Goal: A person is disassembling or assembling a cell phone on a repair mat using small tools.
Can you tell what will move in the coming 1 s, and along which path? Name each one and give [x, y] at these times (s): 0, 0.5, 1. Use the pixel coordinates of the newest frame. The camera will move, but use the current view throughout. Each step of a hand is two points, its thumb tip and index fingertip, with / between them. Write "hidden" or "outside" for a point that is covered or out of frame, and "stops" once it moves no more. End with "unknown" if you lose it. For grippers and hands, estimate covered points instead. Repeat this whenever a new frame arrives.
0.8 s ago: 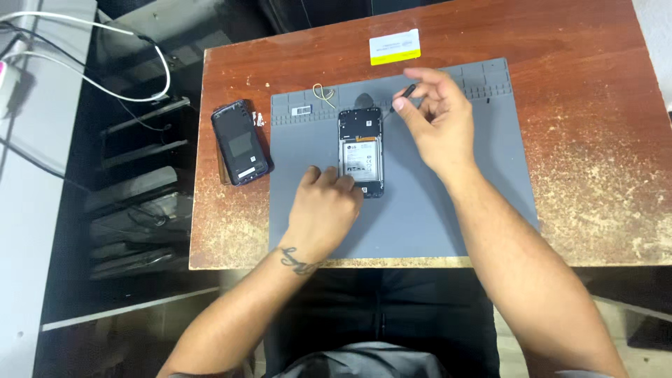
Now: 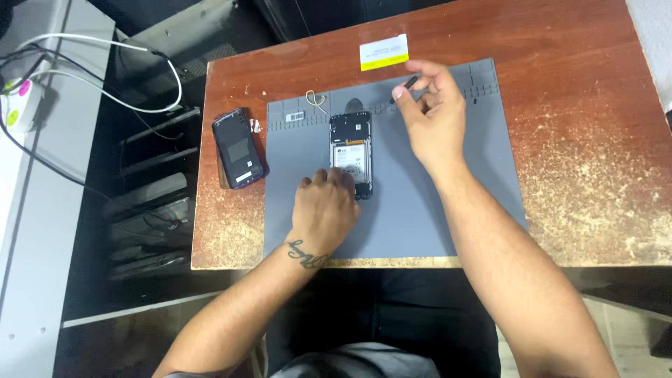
small black precision screwdriver: [400, 91] [431, 77] [484, 62]
left hand: [345, 197]/[340, 193] [362, 169]/[347, 159] [398, 107]/[395, 97]
right hand: [398, 90]/[407, 71] [430, 69]/[444, 55] [498, 52]/[501, 59]

